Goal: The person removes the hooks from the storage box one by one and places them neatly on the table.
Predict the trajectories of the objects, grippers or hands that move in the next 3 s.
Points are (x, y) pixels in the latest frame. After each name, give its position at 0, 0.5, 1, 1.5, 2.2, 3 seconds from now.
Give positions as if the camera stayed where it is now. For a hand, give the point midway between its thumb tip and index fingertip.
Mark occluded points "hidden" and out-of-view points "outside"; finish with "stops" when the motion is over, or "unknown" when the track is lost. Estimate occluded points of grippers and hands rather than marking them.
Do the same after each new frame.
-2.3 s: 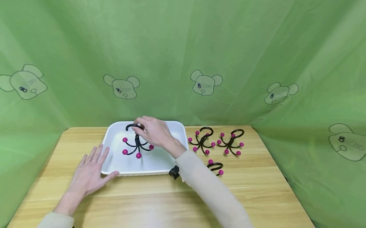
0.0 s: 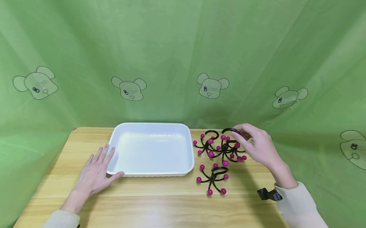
black multi-prong hook with pink ball tips: (225, 148) (238, 153) (244, 160) (244, 171) (246, 176) (247, 176)
right hand: (240, 133) (253, 140) (260, 149) (260, 160) (263, 168) (263, 166)

